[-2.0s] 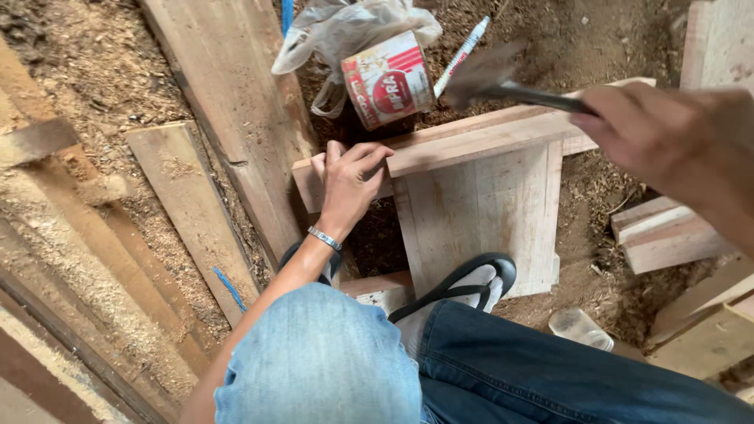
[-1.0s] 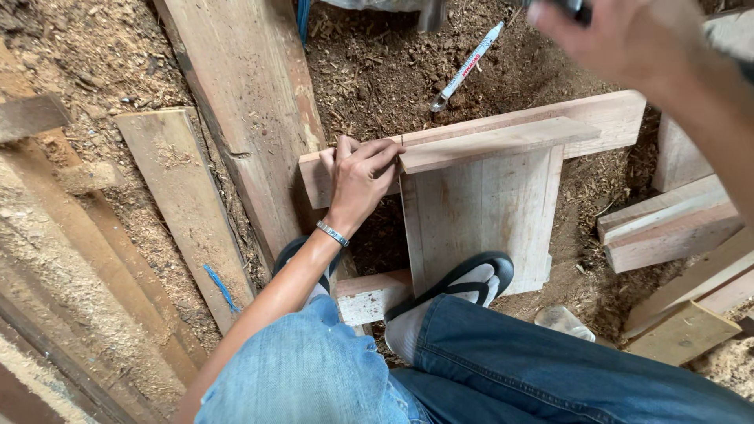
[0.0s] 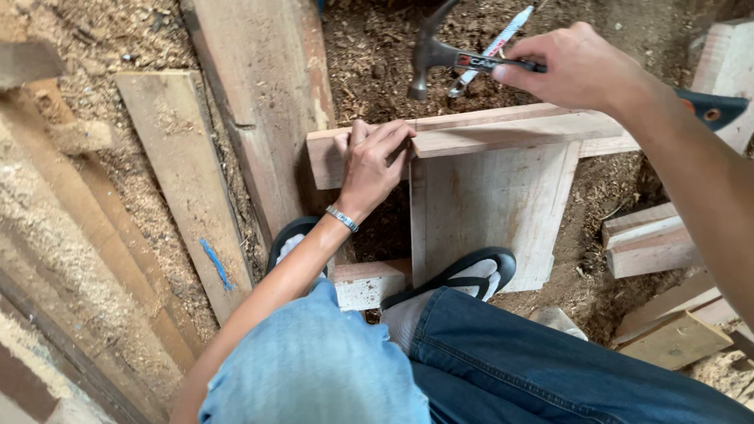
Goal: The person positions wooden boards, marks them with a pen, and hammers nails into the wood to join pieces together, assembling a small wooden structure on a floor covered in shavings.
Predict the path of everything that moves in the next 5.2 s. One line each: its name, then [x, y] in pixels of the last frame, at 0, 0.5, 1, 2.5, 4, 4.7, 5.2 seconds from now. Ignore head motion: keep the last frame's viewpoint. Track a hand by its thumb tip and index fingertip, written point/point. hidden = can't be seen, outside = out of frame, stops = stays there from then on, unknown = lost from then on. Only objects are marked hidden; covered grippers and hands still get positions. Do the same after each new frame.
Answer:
claw hammer: [530, 71] [525, 86] [528, 75] [551, 110] [521, 91] stops
wooden panel with side board: [492, 200] [494, 204] [497, 207] [496, 211] [487, 215] [490, 216] [497, 215]
left hand: [409, 150]/[414, 134] [412, 151]/[416, 136] [413, 151]/[416, 136] [418, 152]/[421, 137] [423, 168]/[420, 135] [430, 173]/[423, 133] [430, 170]/[423, 138]
right hand: [501, 76]/[512, 64] [504, 80]/[516, 67] [510, 76]/[522, 65] [523, 90]/[534, 87] [438, 130]/[441, 119] [438, 130]/[437, 125] [516, 83]/[525, 74]

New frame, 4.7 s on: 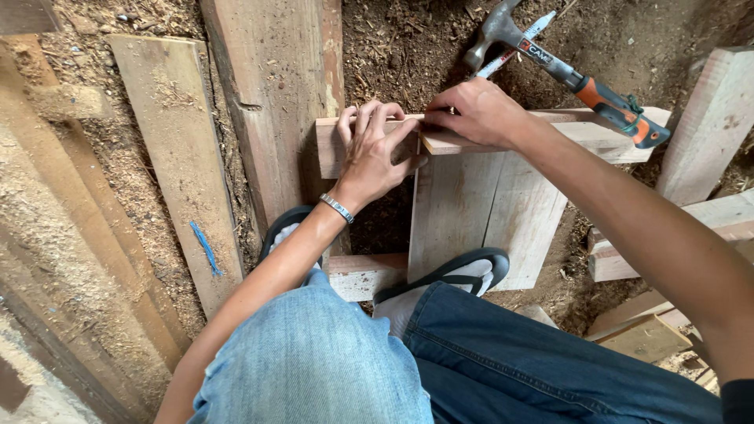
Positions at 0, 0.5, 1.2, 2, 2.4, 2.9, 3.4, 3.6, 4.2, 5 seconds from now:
claw hammer: [563, 73] [563, 73] [600, 49] [595, 43] [579, 52] [564, 46] [560, 52] [561, 46] [567, 48] [568, 61]
wooden panel with side board: [489, 203] [499, 203] [502, 198] [501, 189] [500, 190] [494, 187] [493, 185] [494, 188] [496, 185] [502, 184]
left hand: [425, 163]/[416, 122] [425, 160]/[417, 127] [422, 154]/[413, 123] [417, 147]/[409, 120] [415, 148]/[406, 121] [413, 147]/[402, 124] [412, 144]/[401, 123] [412, 147]/[402, 125] [414, 144]/[402, 123] [418, 141]/[406, 118]
right hand: [431, 118]/[429, 114] [508, 66]/[515, 56] [554, 61]/[580, 83] [510, 57]/[554, 84] [500, 68]/[540, 79] [503, 58]/[540, 70] [505, 62]/[545, 76] [509, 64]/[551, 84] [512, 56]/[553, 67] [518, 64]/[560, 75]

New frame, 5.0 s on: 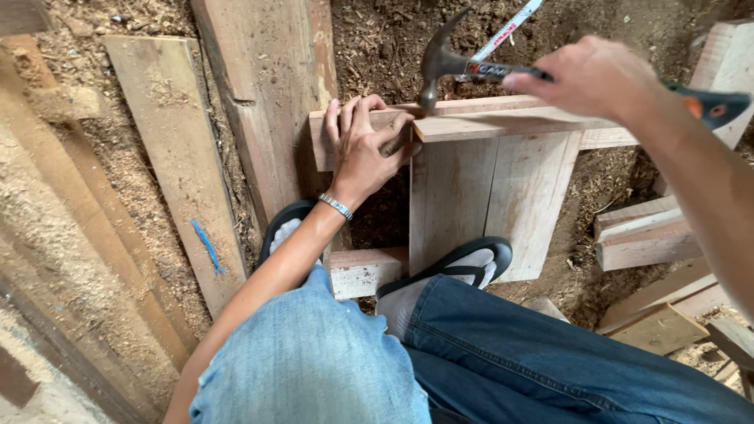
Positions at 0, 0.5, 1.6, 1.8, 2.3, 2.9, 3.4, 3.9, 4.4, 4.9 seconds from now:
claw hammer: [536, 77] [533, 54] [549, 67] [548, 68] [567, 49] [568, 63] [566, 67] [570, 52] [560, 77] [564, 36]
left hand: [419, 149]/[408, 127] [416, 150]/[407, 125] [419, 163]/[415, 116] [423, 164]/[416, 112] [428, 163]/[409, 134] [431, 160]/[409, 139] [429, 160]/[409, 138] [428, 165]/[396, 125] [430, 162]/[394, 133] [430, 162]/[393, 131]
right hand: [518, 81]/[560, 93] [516, 76]/[559, 97] [527, 77]/[577, 100] [522, 76]/[570, 98] [543, 60]/[589, 72] [546, 72]/[594, 89] [549, 78]/[594, 93] [553, 70]/[601, 91] [534, 74]/[587, 92] [535, 66]/[585, 90]

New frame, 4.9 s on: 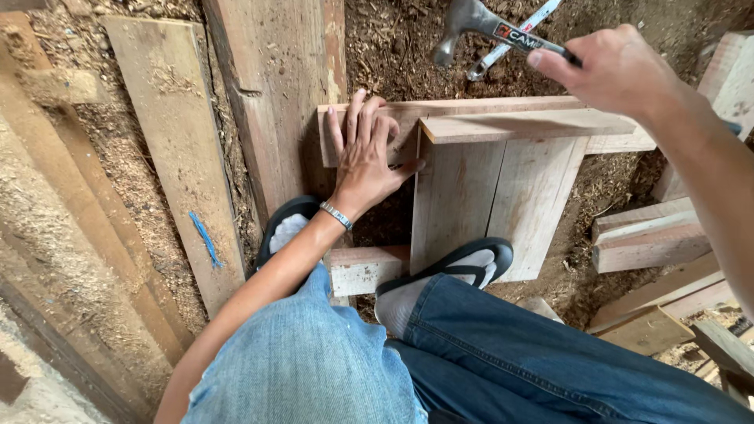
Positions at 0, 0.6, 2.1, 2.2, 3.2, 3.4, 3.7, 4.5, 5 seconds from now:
claw hammer: [556, 52] [551, 52] [548, 83] [548, 70] [551, 44] [551, 73] [555, 72] [554, 48] [552, 78]
right hand: [530, 78]/[574, 102] [528, 73]/[572, 92] [525, 87]/[565, 104] [527, 81]/[565, 100] [528, 72]/[571, 98] [527, 78]/[566, 93] [527, 78]/[570, 94] [525, 73]/[557, 79] [524, 86]/[567, 95]

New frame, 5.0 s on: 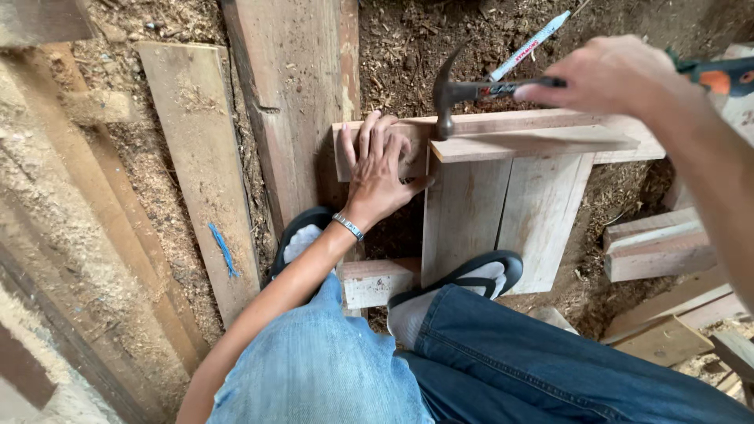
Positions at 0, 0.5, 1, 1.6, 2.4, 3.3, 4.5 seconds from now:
claw hammer: [556, 86] [658, 139] [629, 364] [507, 367] [489, 342] stops
wooden panel with side board: [509, 206] [509, 206] [561, 229] [573, 274] [558, 258] [559, 268] [558, 261]
left hand: [437, 180]/[402, 153] [427, 170]/[421, 135] [434, 172]/[454, 153] [444, 189]/[460, 171] [486, 125]/[489, 113] [469, 152]/[482, 127] [466, 145]/[482, 123]
right hand: [530, 93]/[576, 99] [655, 172]/[668, 197] [618, 379]/[606, 408] [511, 362]/[501, 373] [483, 276]/[508, 283] [499, 281]/[524, 282] [512, 283]/[518, 279]

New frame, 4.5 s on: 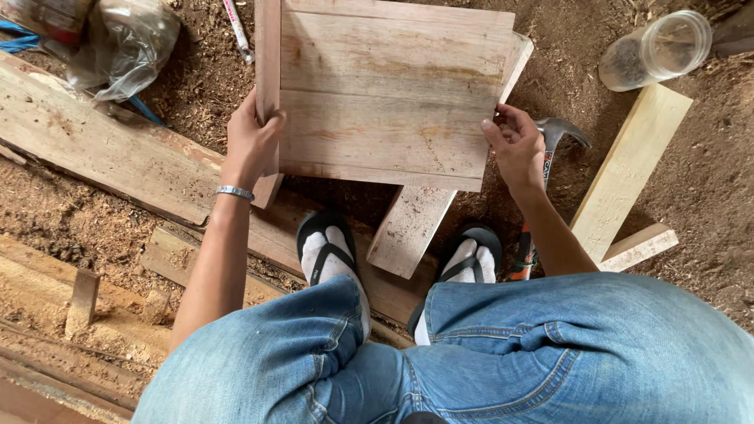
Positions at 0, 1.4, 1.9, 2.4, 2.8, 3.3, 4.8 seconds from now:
wooden panel with side board: [383, 94] [395, 89] [409, 62] stops
clear plastic cup of nails: [655, 52] [655, 52] [655, 52] [655, 52] [655, 52] [647, 32] [444, 157]
left hand: [281, 116]/[276, 90] [288, 63]/[263, 6] [395, 119]/[390, 72] [396, 118]/[392, 70] [411, 117]/[410, 67] [397, 140]/[411, 89] [440, 199]/[448, 107]
right hand: [486, 124]/[498, 110] [483, 140]/[490, 134] [494, 134]/[501, 128] [626, 300]/[600, 280] [517, 387]/[520, 356] [681, 48]/[692, 47] [446, 161]/[451, 169]

